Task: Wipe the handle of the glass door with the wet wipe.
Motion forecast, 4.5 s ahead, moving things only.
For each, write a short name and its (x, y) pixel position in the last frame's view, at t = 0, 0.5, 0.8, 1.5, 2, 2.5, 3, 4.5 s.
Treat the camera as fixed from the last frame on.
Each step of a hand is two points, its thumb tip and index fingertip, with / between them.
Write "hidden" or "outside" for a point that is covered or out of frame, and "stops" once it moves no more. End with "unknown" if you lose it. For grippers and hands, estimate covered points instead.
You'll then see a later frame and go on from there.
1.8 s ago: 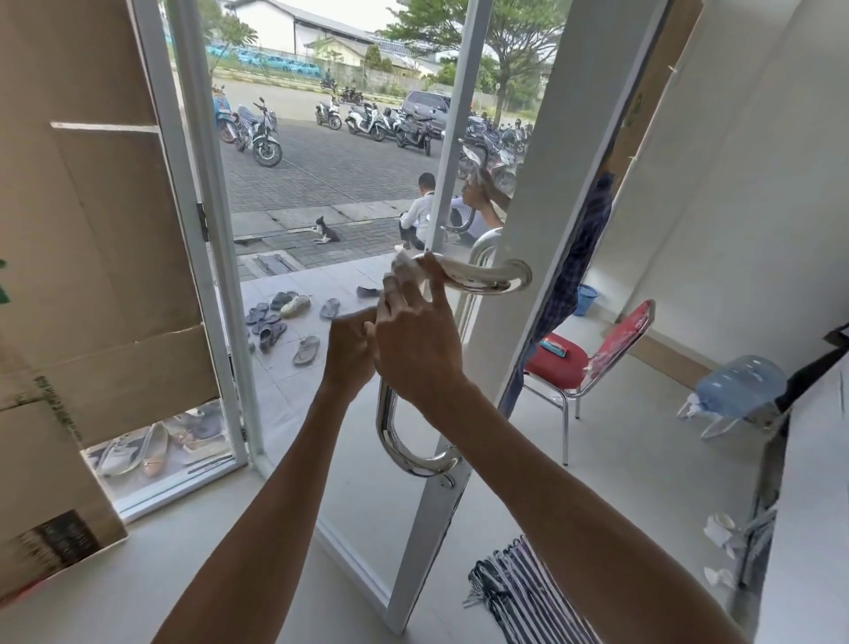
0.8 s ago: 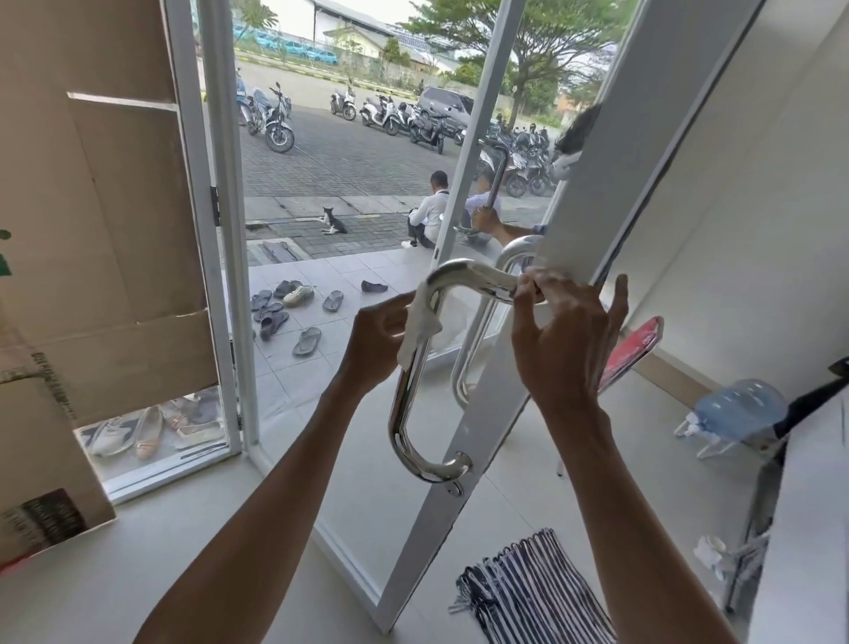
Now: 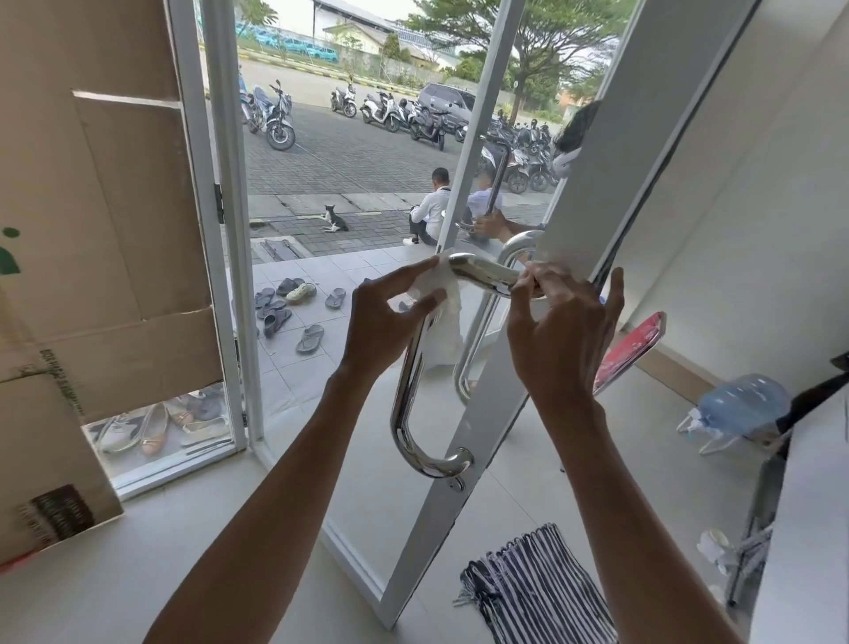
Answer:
white wet wipe: (439, 295) (425, 328) (439, 275) (419, 396) (430, 316) (451, 278) (424, 336) (426, 461)
left hand: (442, 295)/(431, 258) (441, 322)/(426, 313) (455, 275)/(448, 262) (420, 386)/(411, 394) (444, 309)/(429, 308) (468, 279)/(463, 245) (436, 338)/(429, 326) (422, 456)/(427, 464)

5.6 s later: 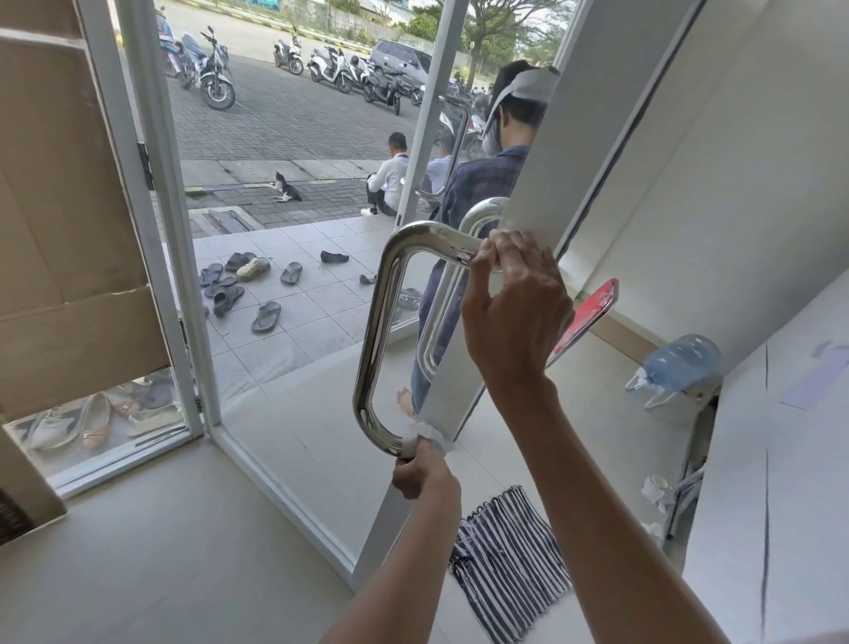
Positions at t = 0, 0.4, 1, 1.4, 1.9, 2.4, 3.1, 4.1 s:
white wet wipe: (424, 437) (418, 434) (431, 434) (428, 441) (417, 427) (418, 431) (405, 451) (380, 323)
left hand: (428, 433)/(421, 455) (424, 445)/(412, 458) (442, 437)/(428, 445) (442, 438)/(424, 434) (419, 431)/(423, 434) (429, 428)/(418, 452) (404, 449)/(399, 456) (377, 311)/(370, 279)

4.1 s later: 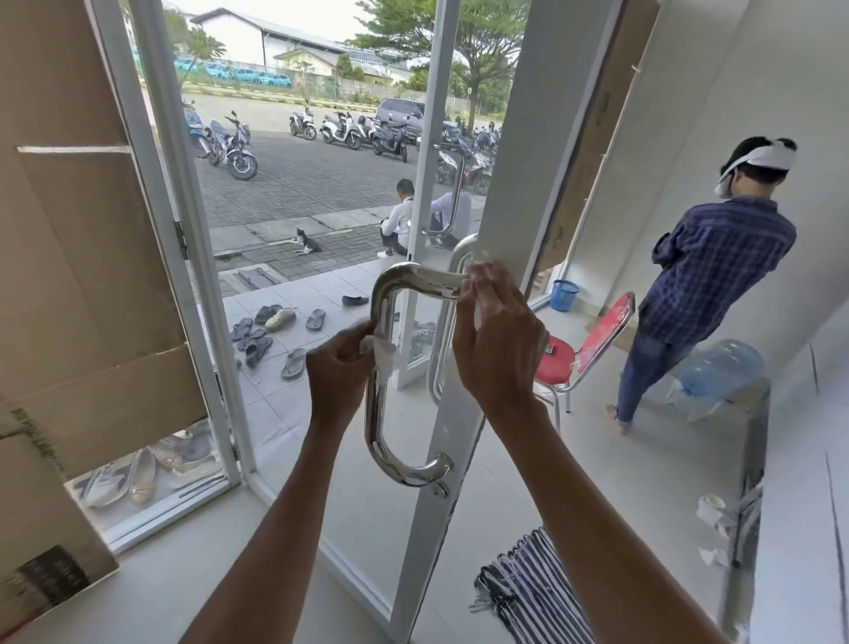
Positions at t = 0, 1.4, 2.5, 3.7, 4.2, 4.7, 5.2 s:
white wet wipe: (381, 355) (457, 300) (462, 282) (462, 287) (469, 284) (411, 263) (335, 232)
left hand: (377, 343)/(369, 316) (453, 298)/(454, 269) (469, 284)/(443, 276) (454, 298)/(448, 274) (452, 298)/(447, 269) (416, 286)/(409, 258) (330, 256)/(332, 240)
right hand: (472, 283)/(474, 267) (518, 299)/(512, 283) (465, 302)/(477, 283) (465, 306)/(474, 278) (477, 308)/(487, 284) (415, 290)/(422, 267) (343, 263)/(344, 242)

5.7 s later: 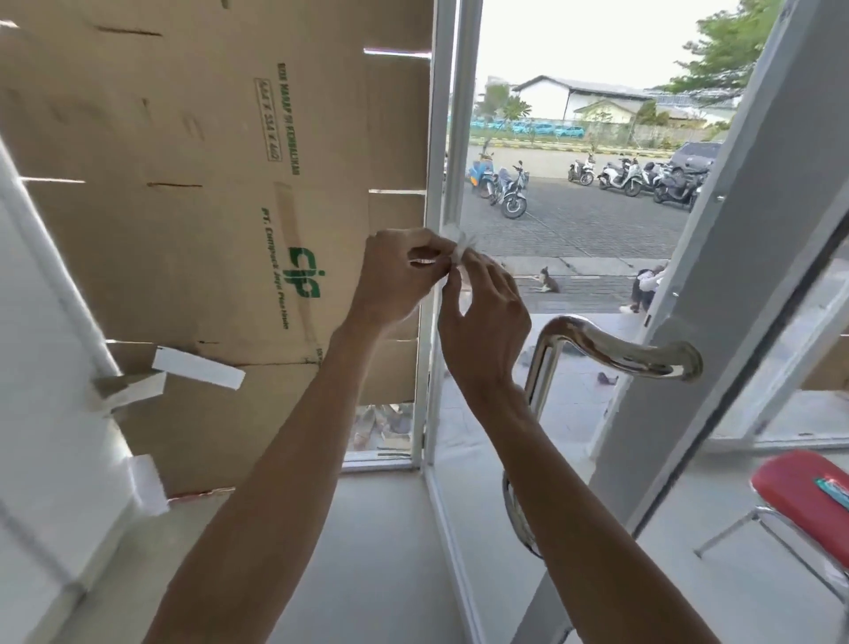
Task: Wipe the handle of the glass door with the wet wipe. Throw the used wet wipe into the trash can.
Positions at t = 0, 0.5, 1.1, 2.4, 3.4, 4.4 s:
white wet wipe: (459, 250) (297, 246) outside outside outside outside
left hand: (451, 263)/(459, 247) (290, 267)/(293, 254) outside outside outside outside
right hand: (459, 268)/(463, 252) (305, 273)/(300, 250) outside outside outside outside

